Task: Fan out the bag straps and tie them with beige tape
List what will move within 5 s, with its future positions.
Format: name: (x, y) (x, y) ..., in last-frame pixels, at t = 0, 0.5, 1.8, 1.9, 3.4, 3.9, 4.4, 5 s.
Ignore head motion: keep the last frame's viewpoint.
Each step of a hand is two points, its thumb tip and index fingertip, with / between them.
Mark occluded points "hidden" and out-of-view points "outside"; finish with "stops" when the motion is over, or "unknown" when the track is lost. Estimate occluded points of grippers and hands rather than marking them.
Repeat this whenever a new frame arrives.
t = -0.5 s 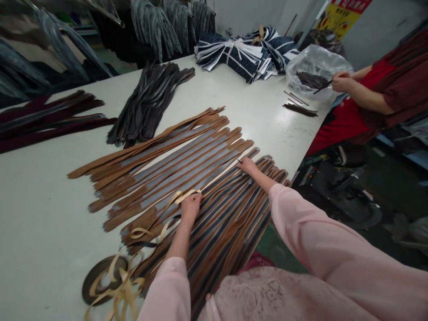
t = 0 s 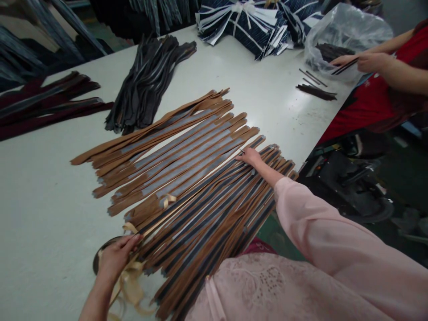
roll of beige-backed tape with loose trailing length: (120, 266) (120, 260) (110, 265) (108, 268) (105, 271) (101, 275) (87, 284) (96, 275)
left hand: (139, 236)/(138, 238) (124, 249)/(123, 250) unknown
right hand: (236, 158)/(244, 157) (234, 158)/(243, 156) (220, 167)/(228, 164) (220, 168)/(226, 163) (202, 185)/(212, 180) (185, 205)/(190, 203) (183, 208)/(187, 206) (203, 184)/(206, 183)

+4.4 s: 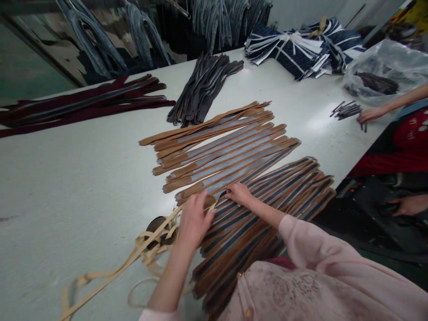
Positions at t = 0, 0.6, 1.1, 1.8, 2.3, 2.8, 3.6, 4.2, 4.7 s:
roll of beige-backed tape with loose trailing length: (156, 237) (162, 232) (161, 232) (158, 238) (116, 289) (106, 295) (115, 288) stops
left hand: (215, 207)/(209, 193) (214, 198)/(212, 202) (207, 201)/(205, 206) (203, 205)/(203, 208) (155, 241)/(155, 245) (148, 245)/(149, 246) (190, 225)/(182, 218) (182, 222)/(182, 222) (182, 221)/(183, 221)
right hand: (227, 196)/(229, 195) (245, 178)/(247, 178) (242, 180)/(247, 179) (214, 197)/(217, 199) (213, 200)/(218, 200) (203, 206)/(204, 203) (191, 213)/(198, 206) (196, 209)/(195, 206) (191, 211)/(189, 211)

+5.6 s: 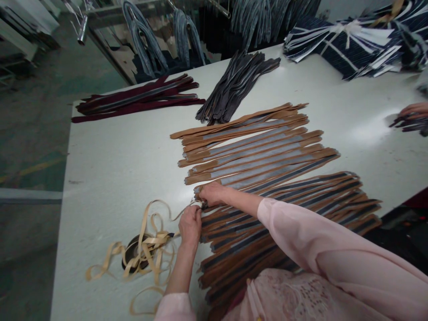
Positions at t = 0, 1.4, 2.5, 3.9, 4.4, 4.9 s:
roll of beige-backed tape with loose trailing length: (142, 252) (145, 247) (189, 199) hidden hidden (233, 178)
brown bag strap with grey center: (269, 179) (269, 179) (263, 188) (279, 183) stops
left hand: (198, 211)/(201, 210) (197, 209)/(199, 209) (215, 209)/(216, 209) unknown
right hand: (209, 203)/(206, 202) (208, 207)/(204, 203) (296, 178)/(286, 174) (319, 157)/(311, 152) (311, 154)/(309, 149) (326, 154)/(316, 146)

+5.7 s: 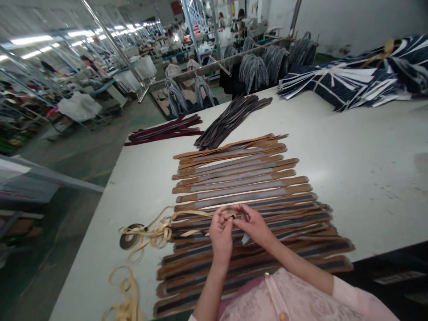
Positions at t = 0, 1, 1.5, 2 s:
roll of beige-backed tape with loose trailing length: (146, 235) (131, 238) (135, 239) (133, 236)
left hand: (231, 219)/(224, 209) (173, 229)/(175, 223) (178, 246)/(182, 239) (138, 241)/(137, 232)
right hand: (234, 221)/(231, 209) (228, 224)/(227, 221) (198, 237)/(195, 238) (230, 237)/(225, 234)

